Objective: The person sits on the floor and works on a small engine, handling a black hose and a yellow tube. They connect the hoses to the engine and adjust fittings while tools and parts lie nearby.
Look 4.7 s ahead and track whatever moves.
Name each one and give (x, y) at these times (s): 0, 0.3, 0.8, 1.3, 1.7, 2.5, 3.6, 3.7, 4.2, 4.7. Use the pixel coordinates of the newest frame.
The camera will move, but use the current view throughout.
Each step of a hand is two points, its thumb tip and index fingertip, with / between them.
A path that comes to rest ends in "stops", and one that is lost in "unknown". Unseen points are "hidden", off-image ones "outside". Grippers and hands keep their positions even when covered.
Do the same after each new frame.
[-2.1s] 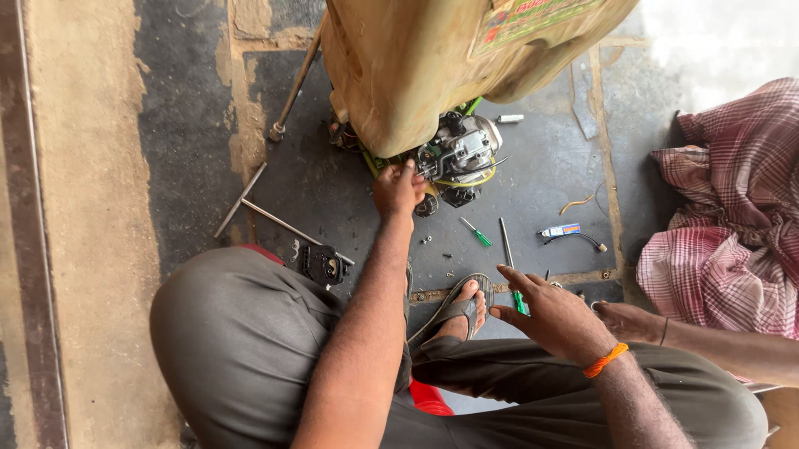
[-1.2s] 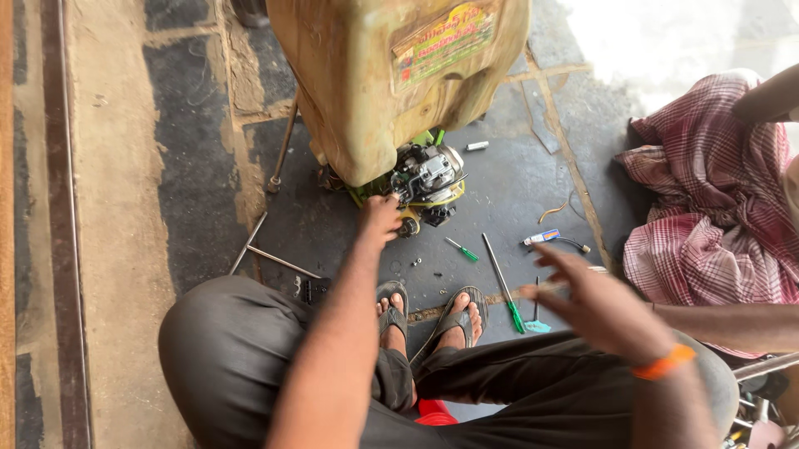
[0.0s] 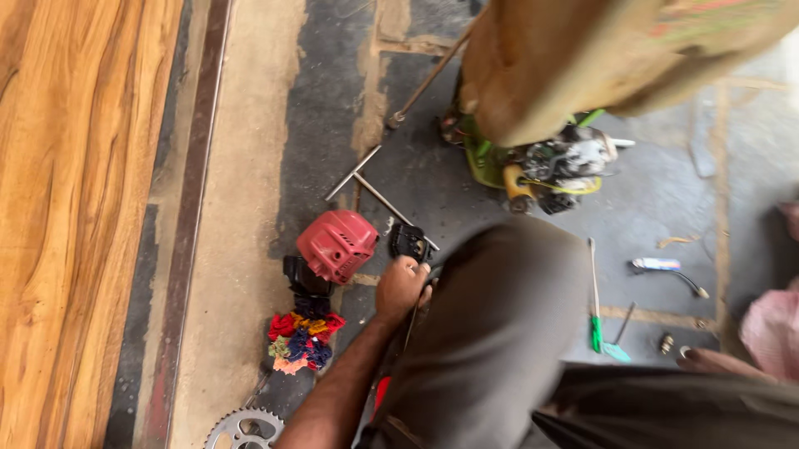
left hand: (428, 262)/(413, 258) (421, 247)/(400, 229) (408, 241)/(412, 235) (456, 161)/(455, 168) (549, 191)/(549, 206) (528, 164)/(528, 168) (529, 160)/(534, 167) (529, 161)/(533, 169) (530, 160)/(532, 174) (527, 160)/(525, 168)
right hand: (667, 366)/(655, 353) (672, 365)/(666, 357) (665, 347)/(673, 348) (697, 325)/(694, 309) (543, 181)/(543, 177) (525, 160)/(527, 155) (525, 161)/(556, 133) (534, 158)/(558, 133) (745, 271)/(749, 232) (696, 313)/(714, 279)

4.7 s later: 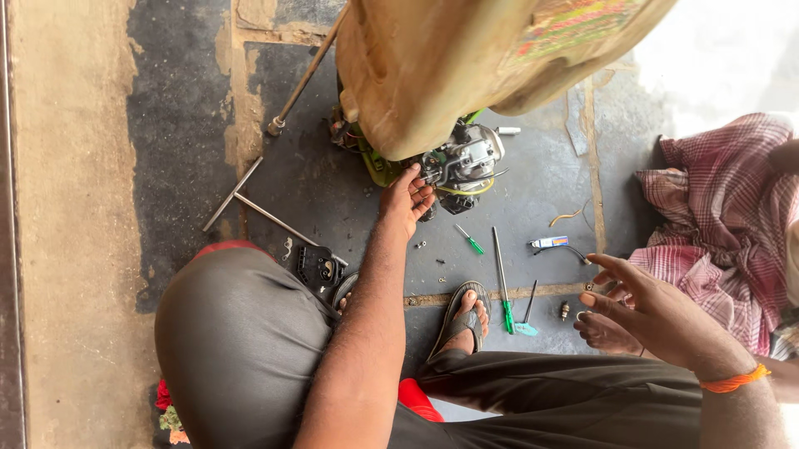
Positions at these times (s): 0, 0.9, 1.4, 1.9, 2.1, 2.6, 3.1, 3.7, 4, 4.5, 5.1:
black plastic air filter housing: (317, 267) (317, 267) (328, 264) (338, 261) (341, 236) (402, 183) (407, 176) (412, 178) (415, 179) (419, 177) (422, 177)
left hand: (419, 159)/(419, 167) (424, 155)/(421, 162) (338, 248)/(293, 241) (342, 253)/(294, 249) (349, 219)/(312, 226) (385, 155)/(397, 173) (382, 153)/(397, 161) (389, 156)/(397, 163) (391, 161)/(393, 163) (397, 166)/(397, 165) (415, 153)/(415, 163)
right hand: (580, 300)/(592, 262) (594, 306)/(606, 267) (621, 293)/(630, 245) (608, 307)/(621, 261) (604, 310)/(616, 258) (614, 325)/(625, 275) (614, 343)/(625, 284) (612, 353)/(624, 291) (607, 362)/(614, 294) (609, 356)/(615, 294) (586, 320)/(595, 270)

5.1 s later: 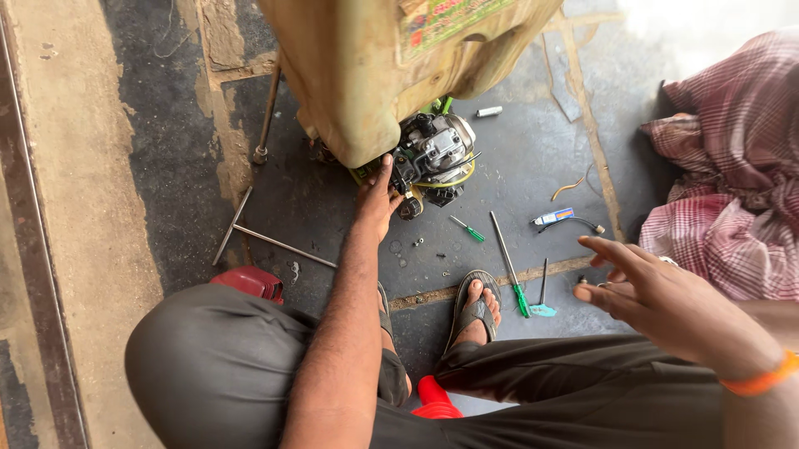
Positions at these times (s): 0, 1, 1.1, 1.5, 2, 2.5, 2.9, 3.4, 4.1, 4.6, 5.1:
thin black hose: (462, 165) (461, 167) (461, 168) (458, 172) (460, 182) (459, 172) (461, 183) (460, 174) hidden hidden (454, 168)
left hand: (389, 153)/(396, 162) (397, 163)/(395, 163) (398, 164)/(396, 163) (397, 166)/(389, 167) (396, 165)/(395, 165) (397, 165)/(393, 165) (396, 166)/(392, 165) (394, 163)/(393, 160) (332, 176)/(336, 177) (407, 240)/(406, 237) (421, 245)/(423, 239)
right hand: (574, 293)/(582, 239) (412, 164)/(415, 174) (413, 163)/(416, 175) (412, 162)/(415, 177) (414, 162)/(418, 176) (409, 169)/(412, 175) (414, 165)/(415, 172) (411, 170)/(409, 169) (471, 151)/(472, 142) (577, 325)/(563, 255) (587, 319)/(596, 255)

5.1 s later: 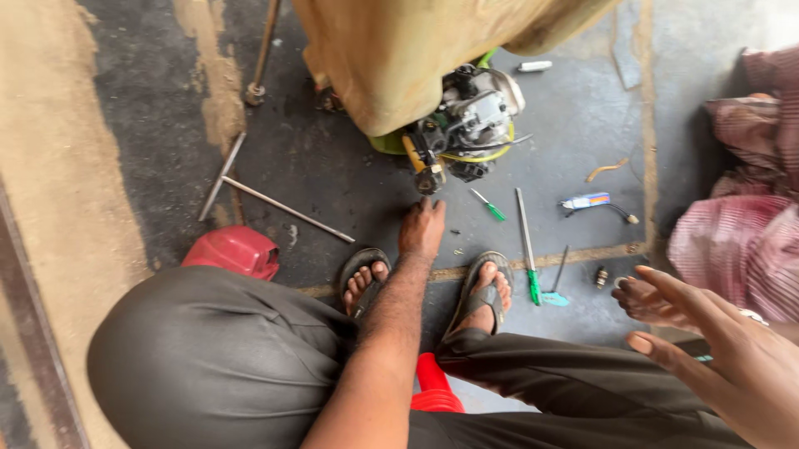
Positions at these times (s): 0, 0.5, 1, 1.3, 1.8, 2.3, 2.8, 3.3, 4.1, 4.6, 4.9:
small metal bracket: (292, 234) (292, 234) (292, 234) (292, 234) (292, 234) (292, 234) (292, 234) (292, 234) (292, 234) (302, 228) (312, 228)
small silver nut: (418, 219) (400, 225) hidden hidden hidden hidden hidden hidden hidden hidden hidden
left hand: (434, 214)/(437, 207) (404, 209)/(408, 218) (297, 214)/(300, 219) (316, 211)/(307, 213) (106, 203)/(123, 231) (340, 366)/(327, 373) (347, 369)/(344, 373) (322, 322)/(326, 330) (303, 226)/(290, 229) (303, 224)/(294, 221) (321, 216)/(315, 226)
right hand: (627, 341)/(647, 266) (655, 302)/(660, 229) (639, 287)/(663, 221) (650, 310)/(652, 236) (589, 281)/(599, 234) (629, 291)/(652, 257) (646, 313)/(676, 287) (635, 310)/(665, 294) (651, 336)/(686, 340) (658, 336)/(699, 343) (666, 314)/(691, 301)

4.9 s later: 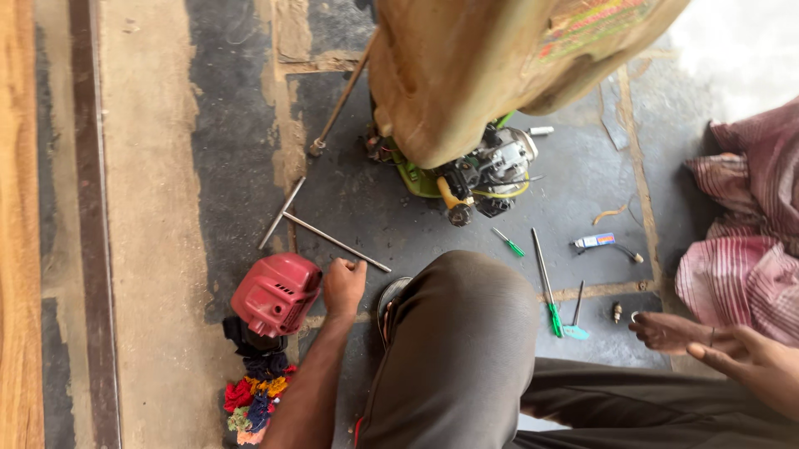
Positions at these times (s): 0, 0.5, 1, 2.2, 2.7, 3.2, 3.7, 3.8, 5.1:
small metal bracket: (351, 264) (479, 137) (496, 226) (456, 194) hidden hidden hidden hidden hidden
left hand: (358, 256)/(351, 265) (471, 169)/(480, 159) (502, 219)/(509, 238) (452, 179)/(459, 179) (459, 179)/(461, 179) (457, 179)/(461, 181) (458, 177)/(455, 190) (456, 179)/(455, 191) (447, 185)/(453, 186)
right hand: (679, 341)/(701, 333) (490, 246)/(508, 196) (496, 247)/(495, 227) (563, 240)/(556, 219) (672, 294)/(665, 273) (654, 309)/(646, 286) (640, 307)/(639, 288) (637, 305)/(635, 284) (633, 311)/(643, 277)

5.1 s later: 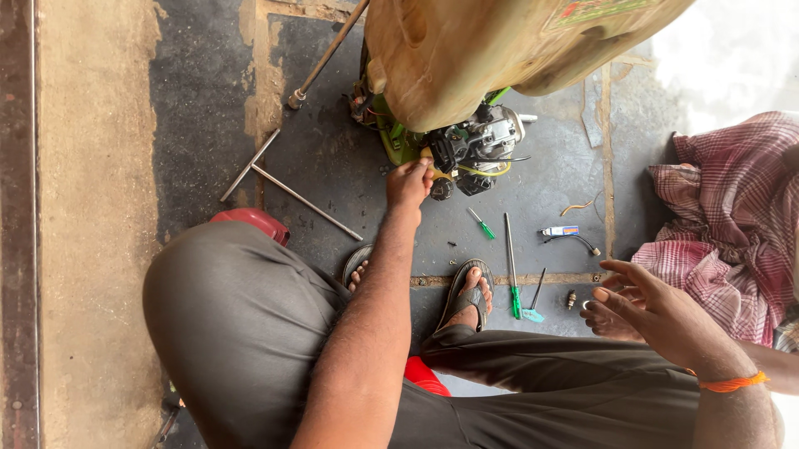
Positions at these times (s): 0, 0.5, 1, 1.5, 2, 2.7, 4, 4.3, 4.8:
left hand: (429, 157)/(435, 159) (435, 151)/(436, 154) (439, 151)/(439, 156) (436, 157)/(433, 157) (435, 154)/(425, 145) (435, 155)/(434, 153) (437, 153)/(435, 157) (438, 155)/(435, 164) (438, 160)/(434, 156)

